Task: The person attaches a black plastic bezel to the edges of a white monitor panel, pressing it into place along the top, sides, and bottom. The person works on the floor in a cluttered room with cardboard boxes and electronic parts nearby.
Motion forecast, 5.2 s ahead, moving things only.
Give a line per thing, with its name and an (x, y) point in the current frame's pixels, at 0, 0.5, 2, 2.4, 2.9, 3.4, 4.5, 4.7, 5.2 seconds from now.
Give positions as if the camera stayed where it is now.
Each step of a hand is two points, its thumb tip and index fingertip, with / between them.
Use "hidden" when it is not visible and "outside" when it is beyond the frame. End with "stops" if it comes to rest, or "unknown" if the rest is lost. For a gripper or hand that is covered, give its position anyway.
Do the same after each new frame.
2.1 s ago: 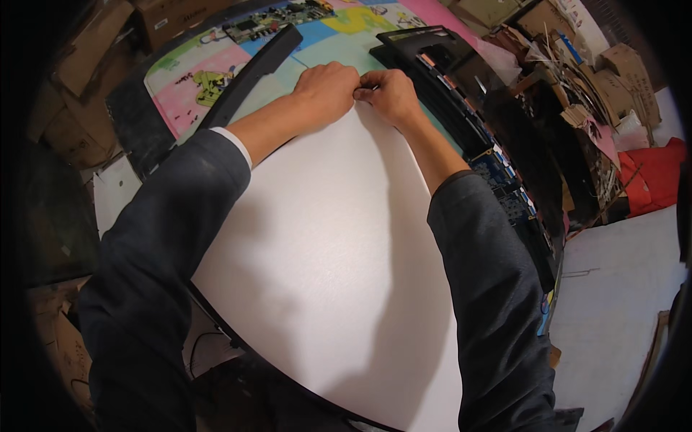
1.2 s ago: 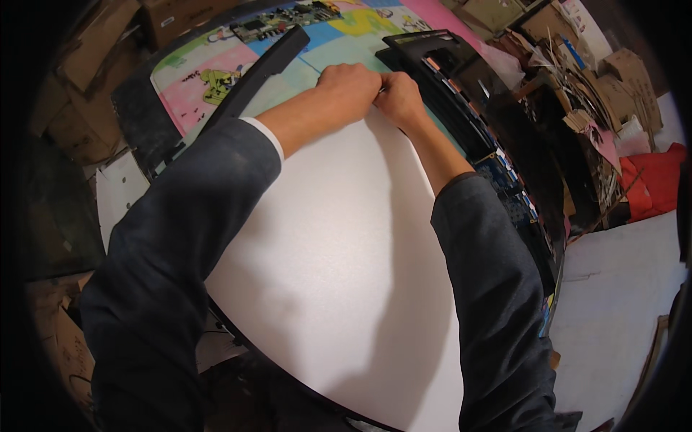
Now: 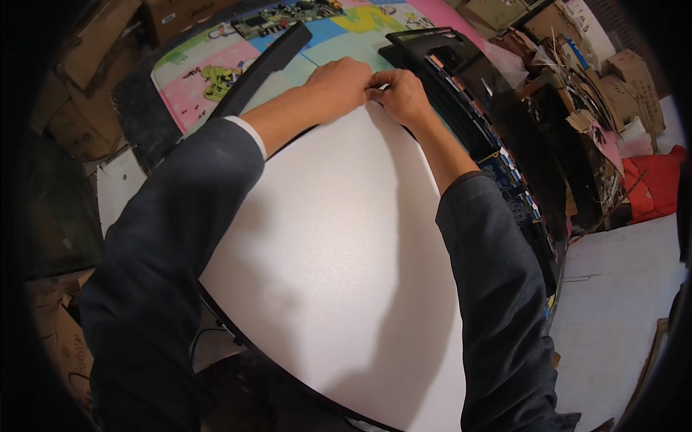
small black plastic corner piece: (375, 89) (359, 93) (368, 91) stops
left hand: (355, 92)/(356, 89) (352, 93)/(343, 96) (361, 93)/(352, 94) (363, 96)/(353, 93) (362, 90)/(354, 96) (364, 91)/(357, 96) stops
right hand: (368, 94)/(367, 87) (364, 95)/(362, 87) (377, 92)/(377, 91) (379, 92)/(381, 94) (377, 94)/(379, 90) (375, 94)/(373, 89) (373, 85)/(374, 93) (374, 84)/(372, 89) (373, 84)/(369, 83)

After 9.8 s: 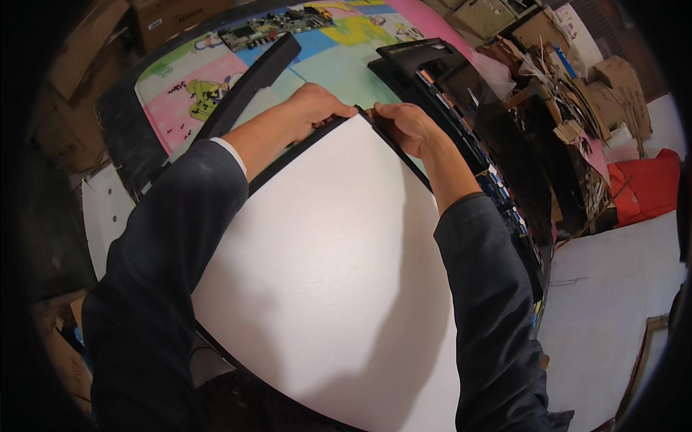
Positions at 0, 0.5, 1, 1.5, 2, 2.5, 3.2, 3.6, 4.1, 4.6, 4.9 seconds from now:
right hand: (377, 103)/(370, 112) (362, 108)/(362, 113) (363, 108)/(362, 114) (359, 105)/(361, 112) (365, 103)/(363, 110) (360, 101)/(362, 113) (354, 102)/(357, 111) (350, 102)/(355, 110) (353, 100)/(357, 108) (353, 102)/(356, 108) (362, 102)/(360, 111)

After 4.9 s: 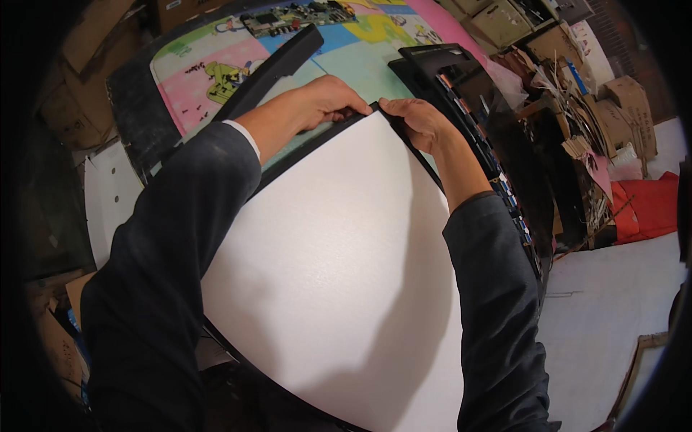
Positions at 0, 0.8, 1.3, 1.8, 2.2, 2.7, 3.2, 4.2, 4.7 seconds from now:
left hand: (369, 110)/(366, 108) (369, 104)/(366, 108) (385, 101)/(369, 108) (386, 104)/(368, 108) (385, 104)/(370, 110) (379, 103)/(366, 108) (383, 104)/(367, 109) (385, 106)/(367, 109) (380, 104)/(372, 107)
right hand: (382, 100)/(379, 109) (394, 102)/(385, 111) (388, 113)/(391, 121) (389, 126)/(397, 125) (397, 122)/(397, 120) (392, 126)/(389, 126) (394, 132)/(400, 128) (393, 114)/(398, 124) (384, 110)/(384, 116)

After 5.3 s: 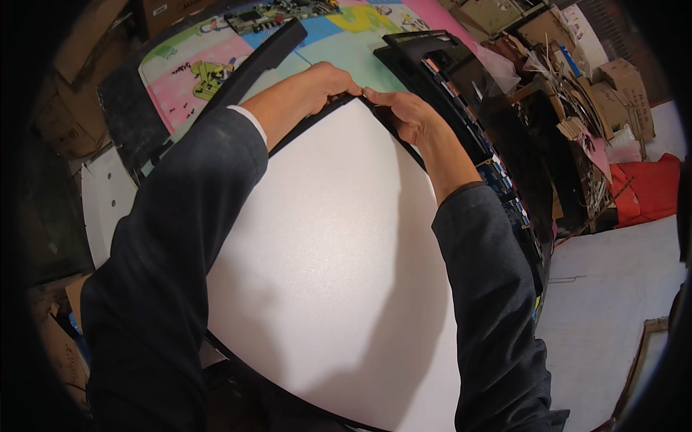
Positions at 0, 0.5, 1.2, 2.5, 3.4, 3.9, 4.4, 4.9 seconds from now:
left hand: (361, 89)/(356, 93) (361, 89)/(355, 93) (360, 87)/(355, 95) (347, 89)/(343, 99) (352, 88)/(344, 96) (351, 92)/(345, 98) stops

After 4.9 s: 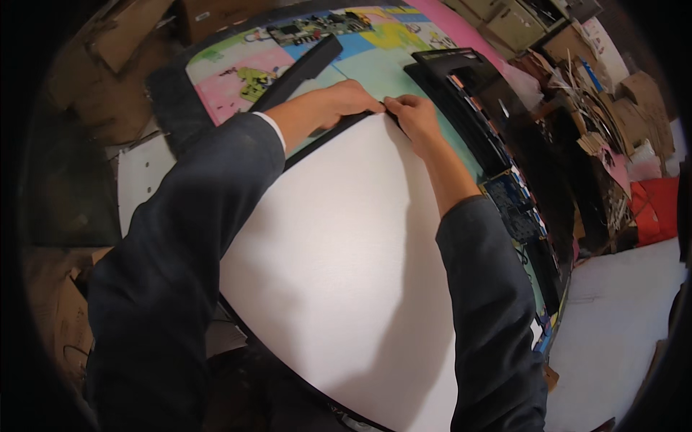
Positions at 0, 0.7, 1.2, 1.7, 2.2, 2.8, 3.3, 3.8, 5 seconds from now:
small black plastic corner piece: hidden (203, 140) (218, 135) (178, 198) (180, 248) (185, 243) (187, 250) stops
left hand: (384, 107)/(374, 113) (205, 109)/(208, 108) (225, 147)/(217, 128) (179, 203)/(182, 186) (173, 238)/(181, 235) (176, 231)/(188, 236) (175, 236)/(189, 242) (177, 239)/(191, 242) (179, 238)/(194, 240)
right hand: (387, 100)/(388, 108) (416, 114)/(414, 115) (487, 190)/(481, 187) (463, 423)/(456, 415) (299, 397)/(298, 387) (240, 264)/(227, 256) (221, 240)/(207, 232) (215, 238)/(211, 234) (220, 228)/(210, 228)

